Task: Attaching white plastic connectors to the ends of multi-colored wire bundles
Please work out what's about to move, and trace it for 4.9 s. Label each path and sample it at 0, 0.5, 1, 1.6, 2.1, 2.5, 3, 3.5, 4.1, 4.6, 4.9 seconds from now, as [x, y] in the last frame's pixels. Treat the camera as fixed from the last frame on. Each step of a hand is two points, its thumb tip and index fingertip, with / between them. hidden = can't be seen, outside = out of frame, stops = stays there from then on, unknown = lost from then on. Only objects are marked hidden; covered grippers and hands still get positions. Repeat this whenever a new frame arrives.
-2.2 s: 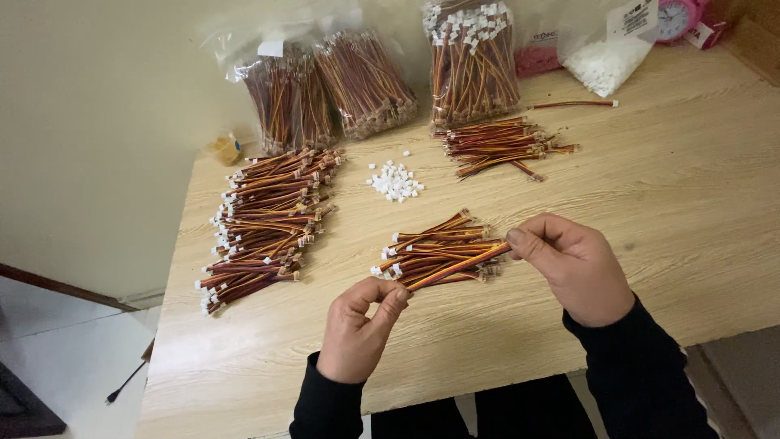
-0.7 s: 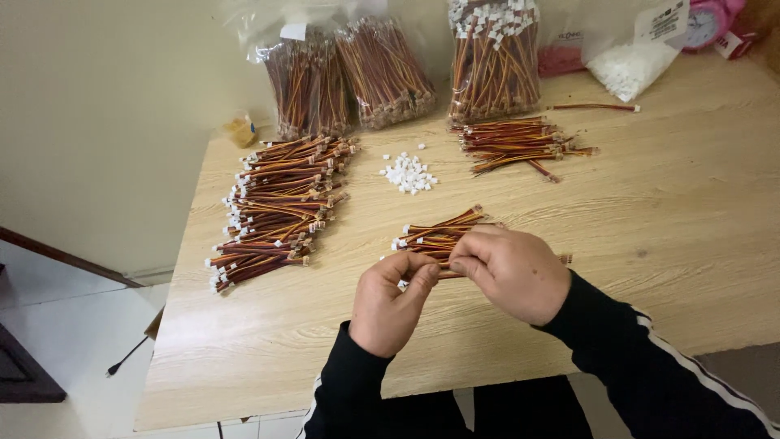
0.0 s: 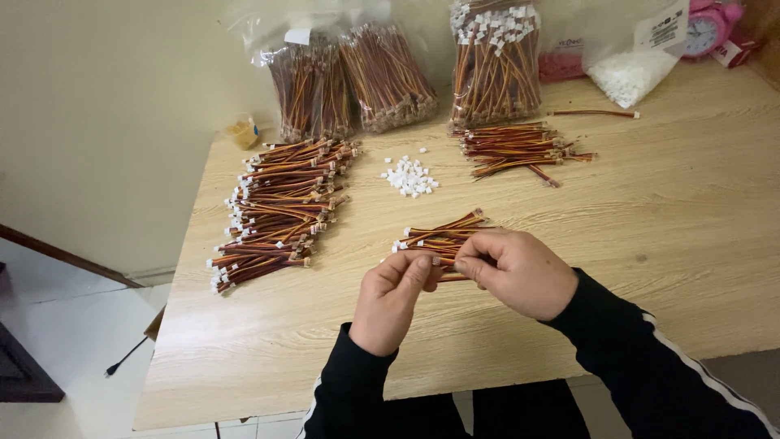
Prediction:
red, yellow and brown wire bundle: [450, 262] [445, 267] [477, 235] [492, 211] [469, 226] [454, 276] stops
small white plastic connector: hidden hidden hidden [385, 167] [389, 175] [437, 265] [439, 281] stops
left hand: [426, 259]/[439, 258] [434, 263]/[439, 271] [375, 175]/[379, 173] [383, 168]/[381, 169] [385, 177]/[395, 173] [429, 263]/[443, 254] [428, 275]/[440, 266] stops
right hand: [458, 263]/[464, 273] [450, 265]/[455, 275] [485, 234]/[490, 245] [501, 211]/[500, 220] [477, 227]/[476, 238] [461, 276]/[465, 287] [464, 286]/[466, 294] [468, 282]/[473, 292] [465, 280]/[469, 289] stops

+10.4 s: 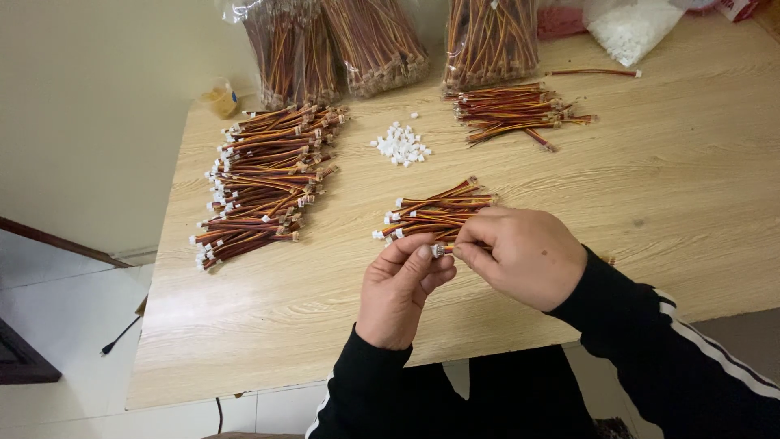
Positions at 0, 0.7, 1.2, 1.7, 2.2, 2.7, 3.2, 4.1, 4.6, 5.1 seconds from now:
left hand: [426, 249]/[432, 236] [430, 252]/[435, 237] [429, 252]/[434, 238] [435, 254]/[437, 237] [440, 256]/[438, 237] [439, 258]/[441, 243] [438, 261]/[442, 249] [443, 261]/[445, 246] [443, 258]/[444, 241] [440, 256]/[441, 235]
right hand: [462, 247]/[469, 251] [460, 245]/[469, 250] [460, 246]/[468, 252] [460, 248]/[472, 255] [460, 246]/[475, 256] [458, 250]/[474, 261] [459, 254]/[475, 264] [462, 250]/[477, 261] [460, 254]/[476, 263] [472, 246]/[484, 255]

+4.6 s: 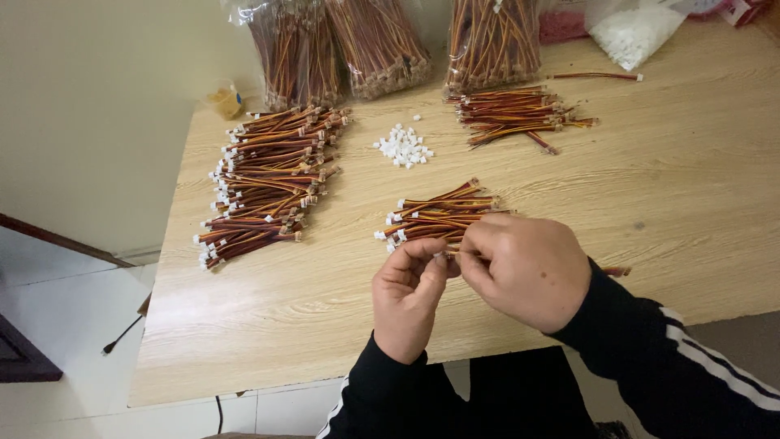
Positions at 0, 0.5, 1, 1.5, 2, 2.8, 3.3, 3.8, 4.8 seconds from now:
red, yellow and brown wire bundle: [453, 254] [457, 250] [459, 251] [460, 252] [460, 258] [454, 263] [453, 269] [456, 261] [457, 263]
left hand: [444, 257]/[446, 241] [442, 256]/[442, 236] [444, 257]/[444, 239] [443, 259]/[444, 242] [444, 263]/[443, 245] [438, 265]/[438, 251] [442, 267]/[438, 256] [439, 265]/[443, 253] [443, 269]/[444, 254]
right hand: [461, 254]/[477, 263] [473, 246]/[485, 255] [474, 245]/[486, 255] [473, 254]/[479, 255] [468, 257]/[476, 258] [458, 264]/[465, 268] [458, 268]/[461, 270] [458, 264]/[464, 267] [464, 263]/[471, 267]

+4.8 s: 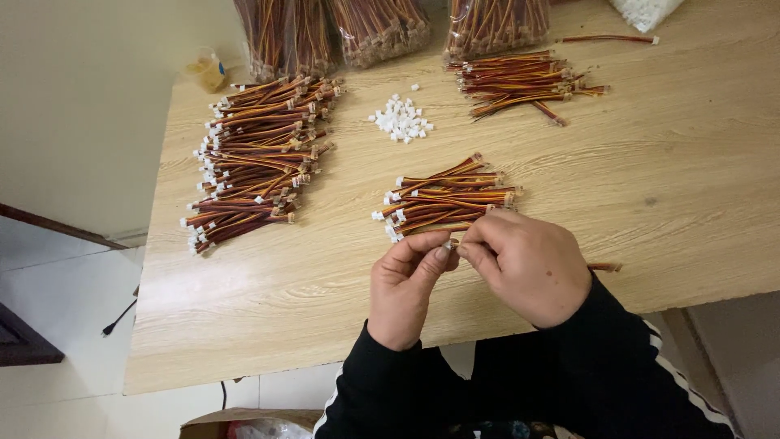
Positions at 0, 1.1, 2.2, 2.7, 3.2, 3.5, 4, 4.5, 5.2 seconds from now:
small white plastic connector: [448, 244] [442, 243] [443, 248] [447, 249] [431, 244] [427, 242] [433, 240] [441, 239] [444, 244]
left hand: [444, 252]/[445, 235] [434, 247]/[437, 234] [440, 251]/[441, 237] [441, 250]/[445, 239] [424, 242]/[431, 232] [419, 239]/[428, 230] [426, 237]/[434, 228] [432, 240]/[438, 228] [436, 244]/[442, 233]

